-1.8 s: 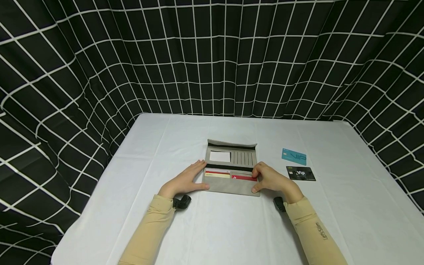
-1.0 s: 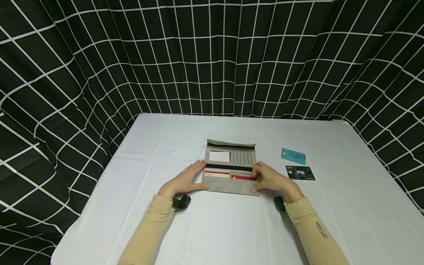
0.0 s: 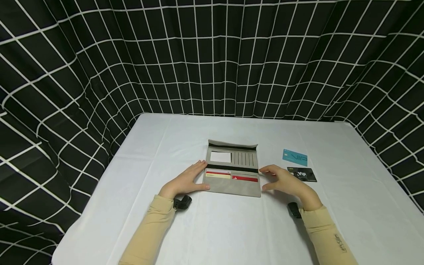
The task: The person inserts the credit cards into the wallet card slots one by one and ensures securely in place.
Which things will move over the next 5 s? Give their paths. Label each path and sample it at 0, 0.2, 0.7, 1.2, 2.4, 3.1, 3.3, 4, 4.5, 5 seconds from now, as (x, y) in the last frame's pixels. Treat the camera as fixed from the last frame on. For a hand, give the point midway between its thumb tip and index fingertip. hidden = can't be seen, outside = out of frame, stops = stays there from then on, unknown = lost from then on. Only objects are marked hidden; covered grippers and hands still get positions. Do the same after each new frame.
right hand: (265, 180) (274, 177) (296, 171) (308, 171) (313, 172) (312, 174) (313, 174) (313, 174) (312, 172) (312, 170)

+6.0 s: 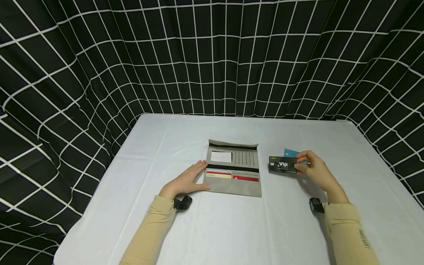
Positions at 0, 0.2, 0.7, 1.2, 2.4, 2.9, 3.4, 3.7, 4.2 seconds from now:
black VIP card: (283, 164) (275, 164) (263, 163) (251, 166) (242, 168) (243, 168) (243, 169) stops
right hand: (300, 161) (292, 161) (278, 160) (267, 162) (257, 164) (259, 167) (260, 168) stops

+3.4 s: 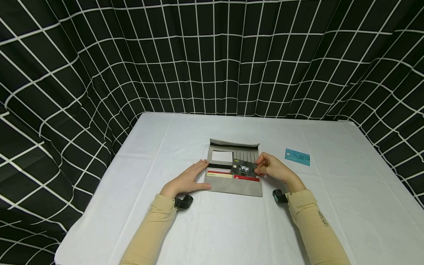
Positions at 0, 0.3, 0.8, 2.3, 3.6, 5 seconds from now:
right hand: (261, 168) (262, 168) (263, 168) (255, 175) (256, 176) (253, 180)

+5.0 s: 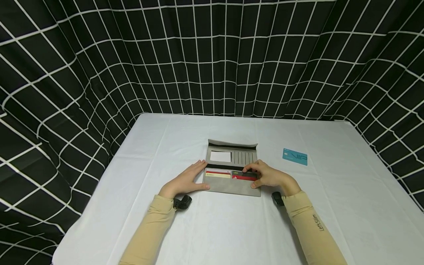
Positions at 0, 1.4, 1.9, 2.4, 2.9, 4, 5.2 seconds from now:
right hand: (251, 180) (252, 181) (252, 181) (257, 175) (280, 162) (306, 157) (307, 158)

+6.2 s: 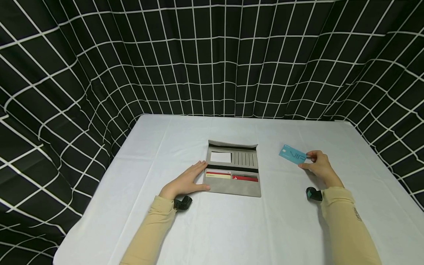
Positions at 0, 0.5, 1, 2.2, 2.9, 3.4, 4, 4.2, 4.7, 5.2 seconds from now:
blue VIP card: (293, 155) (293, 154) (294, 154) (289, 152) (270, 157) (258, 164) (246, 165) (242, 164) stops
right hand: (308, 159) (309, 158) (310, 157) (306, 152) (286, 157) (273, 163) (262, 163) (258, 162) stops

